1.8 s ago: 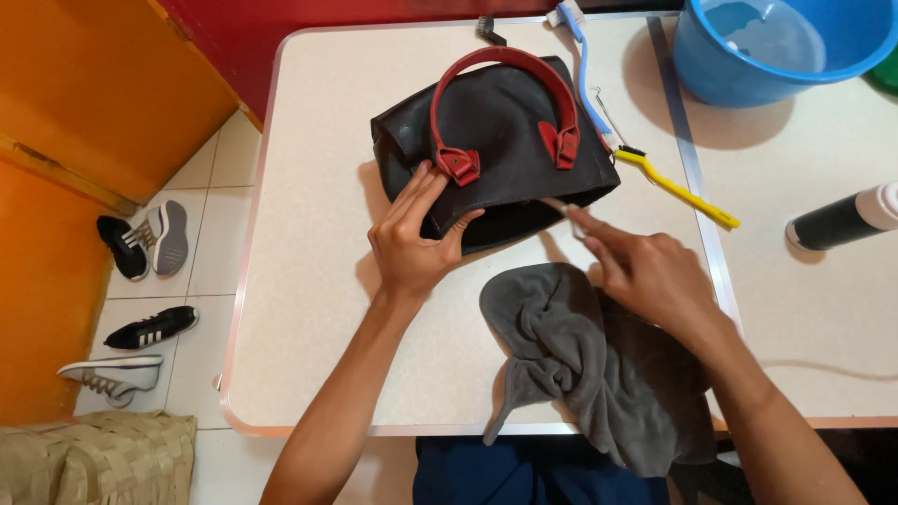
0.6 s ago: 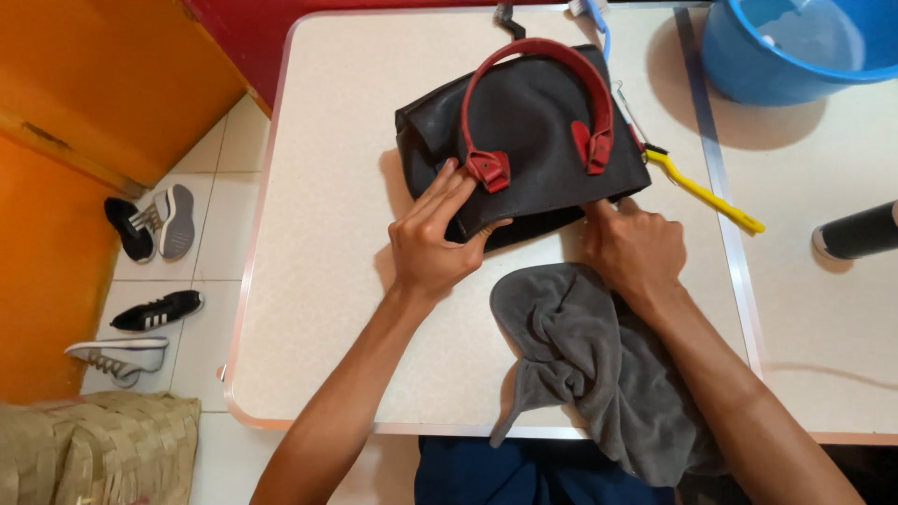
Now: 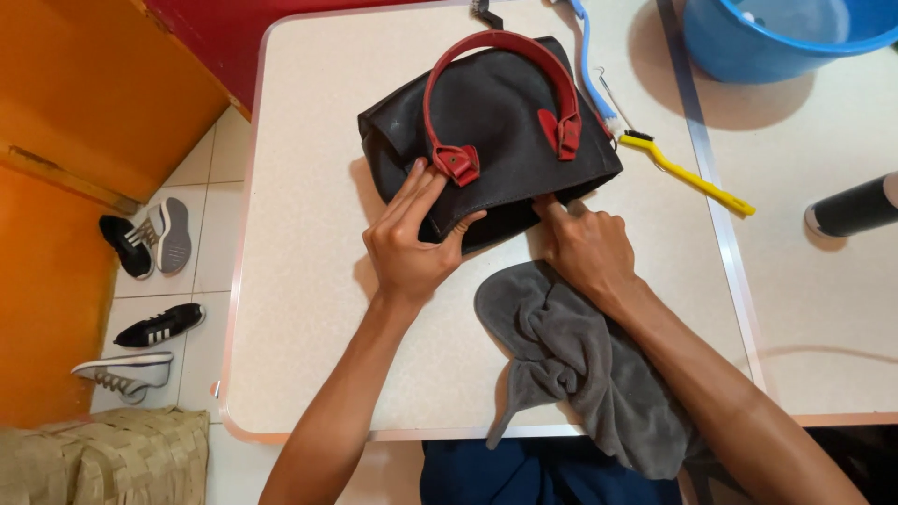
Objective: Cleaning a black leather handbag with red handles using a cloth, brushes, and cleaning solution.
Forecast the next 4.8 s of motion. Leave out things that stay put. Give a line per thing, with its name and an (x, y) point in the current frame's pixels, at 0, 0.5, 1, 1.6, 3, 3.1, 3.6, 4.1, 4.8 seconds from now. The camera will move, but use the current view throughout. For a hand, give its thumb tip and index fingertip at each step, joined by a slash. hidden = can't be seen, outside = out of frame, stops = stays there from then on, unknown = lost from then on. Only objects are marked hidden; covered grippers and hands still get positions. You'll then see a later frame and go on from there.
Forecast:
black leather handbag with red handles: (488, 143) (497, 150) (501, 146) (451, 119) (453, 139) (449, 137) (444, 133) (436, 135) (405, 106)
white-handled brush with dark head: (550, 208) (596, 213) (549, 234) (818, 99) (464, 169) (459, 175) (432, 205) (468, 171) (670, 189)
left hand: (485, 212)/(448, 172) (485, 215)/(452, 174) (478, 206)/(449, 169) (365, 165)/(362, 151) (383, 171)/(369, 152) (386, 170)/(368, 152) (391, 168)/(371, 151) (387, 163)/(368, 147) (301, 152)/(316, 147)
right hand: (544, 230)/(546, 219) (609, 238)/(590, 201) (574, 271)/(559, 231) (793, 165)/(817, 108) (479, 213)/(497, 197) (518, 175)/(537, 175) (454, 216)/(458, 229) (475, 203)/(476, 205) (682, 209)/(670, 179)

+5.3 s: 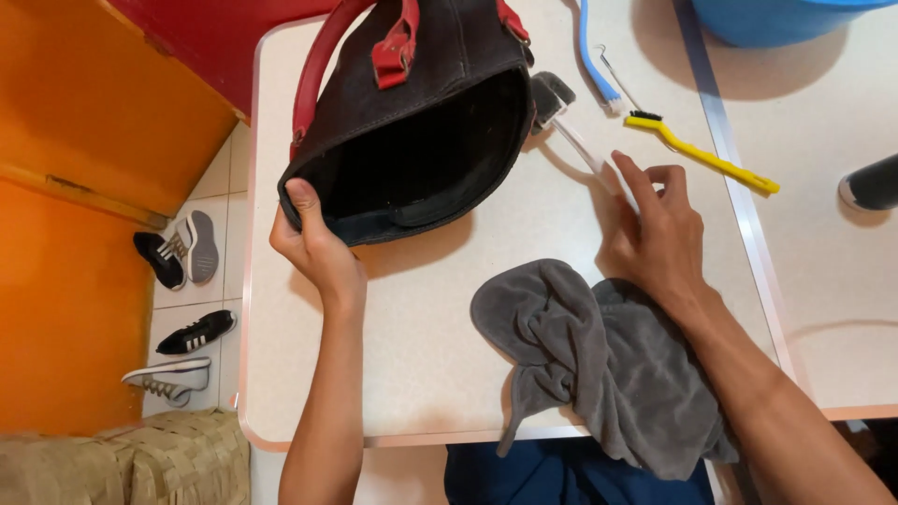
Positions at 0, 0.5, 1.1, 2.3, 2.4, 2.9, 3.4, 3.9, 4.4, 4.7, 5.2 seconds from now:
black leather handbag with red handles: (410, 112) (456, 130) (397, 106) (353, 94) (348, 91) (409, 102) (434, 139) (426, 136) (437, 136) (432, 135) (440, 132)
white-handled brush with dark head: (606, 171) (588, 172) (592, 174) (588, 172) (589, 172) (587, 171) (612, 190) stops
gray cloth: (600, 365) (600, 365) (600, 365) (600, 365) (600, 365) (600, 365) (600, 365) (606, 375) (547, 302) (540, 292) (537, 267)
left hand: (291, 182)/(319, 178) (337, 178)/(353, 162) (275, 180)/(309, 169) (263, 174)/(314, 166) (265, 175)/(311, 171) (306, 178)/(310, 159) (442, 203)/(396, 164) (427, 194)/(379, 160) (445, 205)/(402, 173) (425, 200)/(387, 174) (440, 206)/(398, 173)
right hand: (619, 203)/(610, 160) (601, 207)/(594, 189) (601, 212)/(595, 190) (597, 214)/(589, 187) (598, 215)/(589, 186) (598, 215)/(593, 184) (627, 195)/(623, 164) (520, 305)/(518, 285) (421, 202)/(423, 206) (419, 188)/(423, 193) (436, 162)/(445, 170)

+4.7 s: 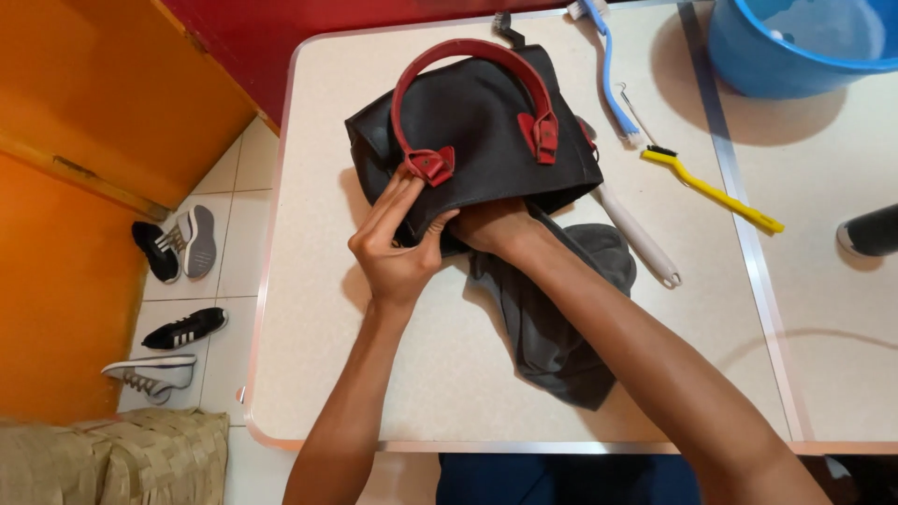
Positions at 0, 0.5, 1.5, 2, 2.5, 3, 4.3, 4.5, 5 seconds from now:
black leather handbag with red handles: (474, 144) (481, 142) (489, 142) (492, 139) (491, 142) (493, 144) (502, 147) (503, 141) (496, 150)
gray cloth: (554, 306) (552, 282) (551, 283) (554, 275) (551, 286) (558, 286) (552, 286) (552, 288) (558, 299)
left hand: (460, 204)/(427, 176) (472, 212)/(437, 177) (468, 208)/(438, 182) (475, 212)/(443, 179) (480, 209)/(444, 173) (482, 221)/(447, 179) (492, 223)/(453, 185) (492, 224)/(455, 184) (484, 219)/(448, 181)
right hand: (444, 196)/(447, 201) (461, 173)/(469, 182) (425, 200)/(436, 195) (437, 187)/(443, 177) (446, 202)/(449, 186) (453, 199)/(454, 176) (441, 184)/(445, 144) (440, 191)/(443, 153) (455, 215)/(456, 178)

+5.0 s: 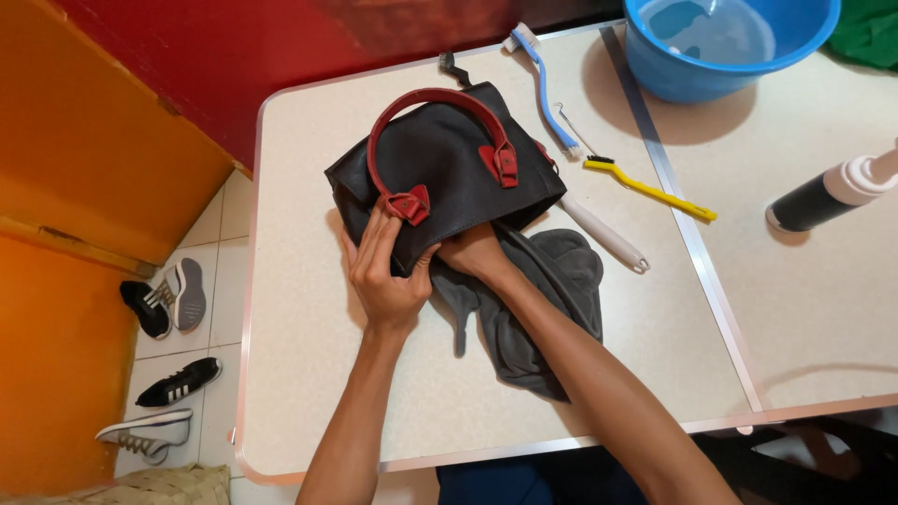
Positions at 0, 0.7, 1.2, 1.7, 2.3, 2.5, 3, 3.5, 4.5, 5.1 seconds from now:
black leather handbag with red handles: (443, 177) (449, 170) (455, 172) (458, 169) (455, 162) (452, 172) (456, 170) stops
gray cloth: (528, 306) (522, 290) (529, 293) (529, 294) (529, 285) (553, 305) (592, 328) (586, 330) stops
left hand: (442, 240)/(404, 210) (443, 240)/(408, 214) (455, 243)/(420, 214) (456, 240)/(420, 209) (447, 234)/(411, 202) (429, 230)/(396, 202) (451, 233)/(413, 199) (459, 244)/(429, 229) (467, 265)/(470, 262) (472, 269)/(469, 265)
right hand: (422, 239)/(419, 205) (403, 218)/(398, 190) (419, 215)/(415, 189) (416, 230)/(412, 206) (417, 225)/(412, 206) (440, 249)/(435, 229) (492, 256)/(479, 224) (479, 287)/(482, 277) (495, 267)/(495, 262) (487, 273)/(485, 271)

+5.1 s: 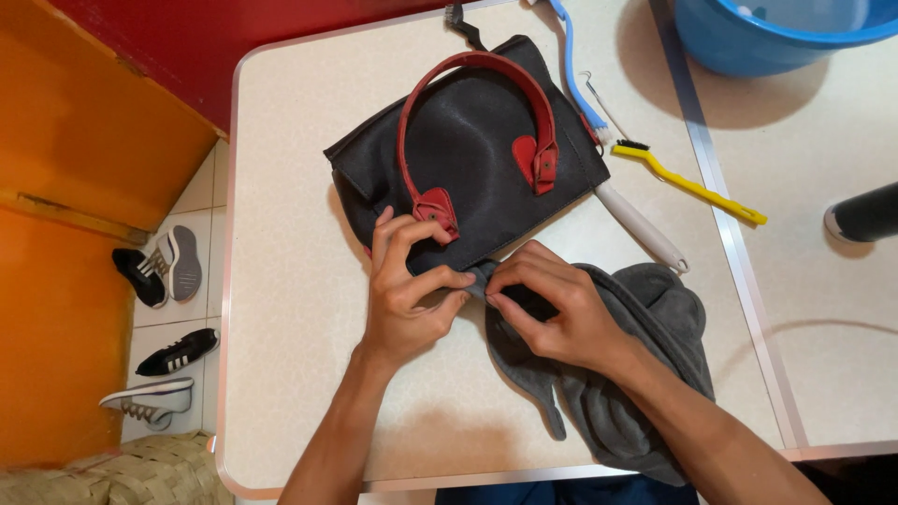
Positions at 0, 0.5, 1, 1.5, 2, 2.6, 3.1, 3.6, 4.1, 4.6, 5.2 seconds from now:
black leather handbag with red handles: (466, 154) (466, 154) (466, 154) (466, 154) (466, 154) (466, 154) (466, 154) (466, 154) (466, 154) (447, 150) (445, 159)
gray cloth: (603, 362) (602, 362) (602, 360) (598, 369) (591, 370) (604, 370) (607, 379) (588, 367) (589, 362) (587, 353) (598, 363)
left hand: (472, 282)/(468, 281) (475, 283)/(469, 283) (478, 288)/(473, 286) (476, 285)/(472, 279) (474, 279)/(469, 278) (477, 293)/(483, 284) (486, 258)/(484, 266) (492, 266)/(488, 263) (478, 268)/(479, 222) (420, 223)/(401, 197) (427, 228)/(404, 210)
right hand: (489, 295)/(487, 293) (488, 299)/(484, 294) (499, 285)/(498, 289) (516, 283)/(520, 292) outside outside (491, 285)/(493, 257) (511, 253)/(502, 249) (534, 286)/(541, 273) (522, 249)/(519, 242) (469, 282)/(451, 257)

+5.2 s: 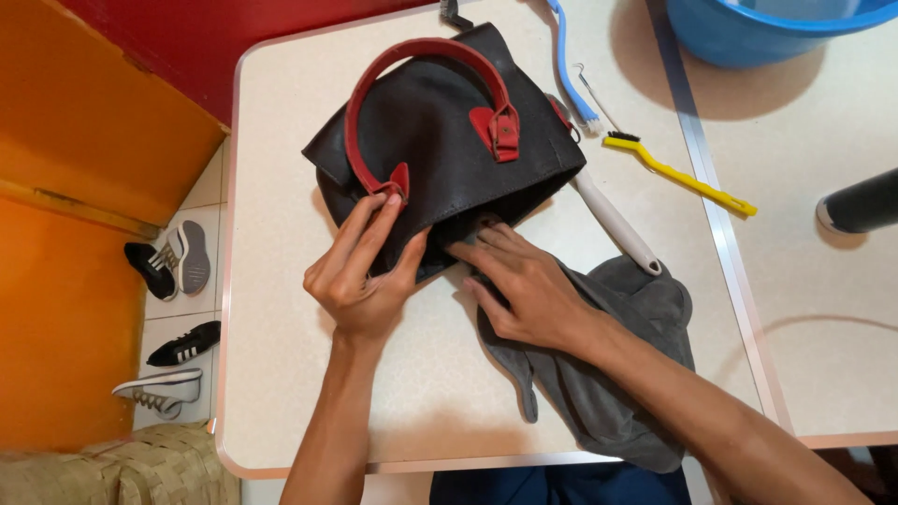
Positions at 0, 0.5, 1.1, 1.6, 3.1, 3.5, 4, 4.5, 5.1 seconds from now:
black leather handbag with red handles: (442, 151) (447, 149) (452, 139) (450, 140) (431, 139) (433, 136) (435, 138) (430, 134) (417, 144)
gray cloth: (592, 353) (550, 330) (547, 324) (549, 329) (593, 356) stops
left hand: (424, 219)/(400, 201) (443, 231)/(425, 211) (442, 258)/(420, 171) (444, 236)/(406, 172) (384, 236)/(365, 172) (420, 221)/(417, 168) (460, 224)/(459, 196) (506, 194)/(527, 144) (523, 206)/(507, 168)
right hand: (466, 273)/(448, 248) (455, 226)/(463, 238) (465, 228)/(465, 223) (463, 226)/(462, 225) (549, 231)/(541, 212) (537, 240)/(536, 223) (538, 237)/(541, 225) (548, 230)/(561, 221) (549, 222)/(546, 207)

